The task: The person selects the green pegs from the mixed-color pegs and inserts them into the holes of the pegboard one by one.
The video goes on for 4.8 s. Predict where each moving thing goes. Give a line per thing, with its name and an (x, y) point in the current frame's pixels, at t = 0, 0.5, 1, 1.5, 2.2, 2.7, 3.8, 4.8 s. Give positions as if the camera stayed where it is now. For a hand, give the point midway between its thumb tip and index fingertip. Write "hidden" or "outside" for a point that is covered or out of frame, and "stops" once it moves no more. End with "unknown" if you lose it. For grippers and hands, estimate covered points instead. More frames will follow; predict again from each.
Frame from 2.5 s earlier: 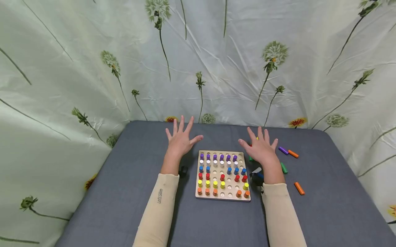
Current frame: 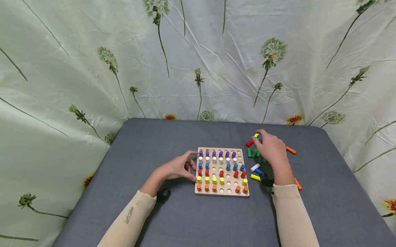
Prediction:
green peg: (249, 152) (249, 152) (249, 152) (248, 153) (244, 147) (239, 142) (219, 134) (201, 147)
right hand: (254, 136) (255, 140) (250, 151) (248, 156) (244, 149) (239, 146) (218, 137) (200, 147)

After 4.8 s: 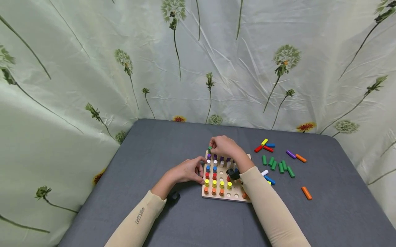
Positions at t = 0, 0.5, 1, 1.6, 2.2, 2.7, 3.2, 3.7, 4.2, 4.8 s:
green peg: (265, 160) (265, 160) (265, 160) (265, 160) (265, 160) (265, 160) (264, 158) (256, 146) (238, 143) (227, 142)
right hand: (209, 150) (209, 152) (213, 148) (238, 142) (267, 150) (268, 160) (265, 159) (256, 149) (239, 146) (226, 144)

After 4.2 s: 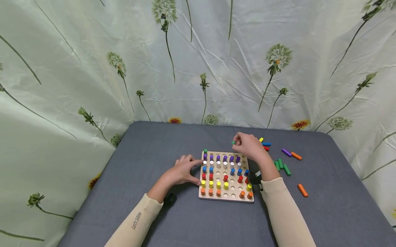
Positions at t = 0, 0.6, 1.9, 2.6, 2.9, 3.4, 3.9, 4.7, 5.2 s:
green peg: (233, 143) (222, 142) (212, 150) stops
right hand: (234, 146) (221, 144) (210, 152) (211, 153) (219, 147) (251, 141) (270, 151) (269, 162) (268, 158)

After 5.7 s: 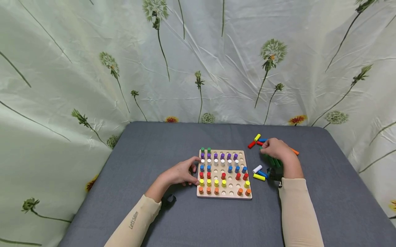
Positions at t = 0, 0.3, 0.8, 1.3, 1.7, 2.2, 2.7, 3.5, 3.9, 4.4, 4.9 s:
green peg: (262, 150) (258, 143) (248, 139) (229, 141) (221, 142) (216, 148) stops
right hand: (263, 153) (259, 147) (247, 143) (229, 145) (220, 145) (215, 149) (214, 151) (220, 145) (237, 141) (261, 143) (271, 156)

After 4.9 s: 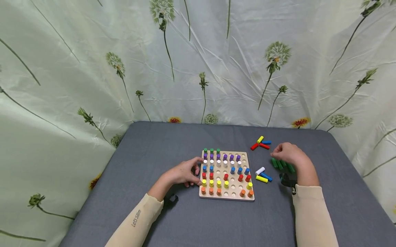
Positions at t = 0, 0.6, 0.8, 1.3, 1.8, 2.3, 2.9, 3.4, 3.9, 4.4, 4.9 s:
green peg: (274, 163) (274, 163) (274, 163) (268, 156) (260, 148) (246, 144) (231, 145) (226, 148) (225, 150) stops
right hand: (274, 157) (276, 162) (275, 163) (268, 156) (260, 150) (246, 146) (230, 148) (225, 150) stops

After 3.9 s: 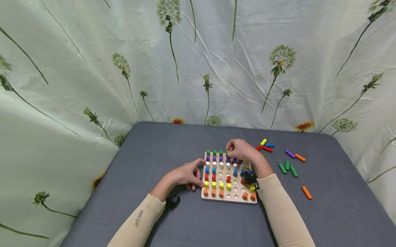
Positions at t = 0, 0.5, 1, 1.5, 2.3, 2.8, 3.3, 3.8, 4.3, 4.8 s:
green peg: (283, 168) (283, 168) (283, 168) (283, 168) (283, 168) (283, 168) (283, 168) (280, 165) (271, 159) (261, 154)
right hand: (226, 153) (226, 154) (226, 154) (244, 151) (278, 154) (285, 160) (285, 169) (282, 169) (273, 164) (261, 158)

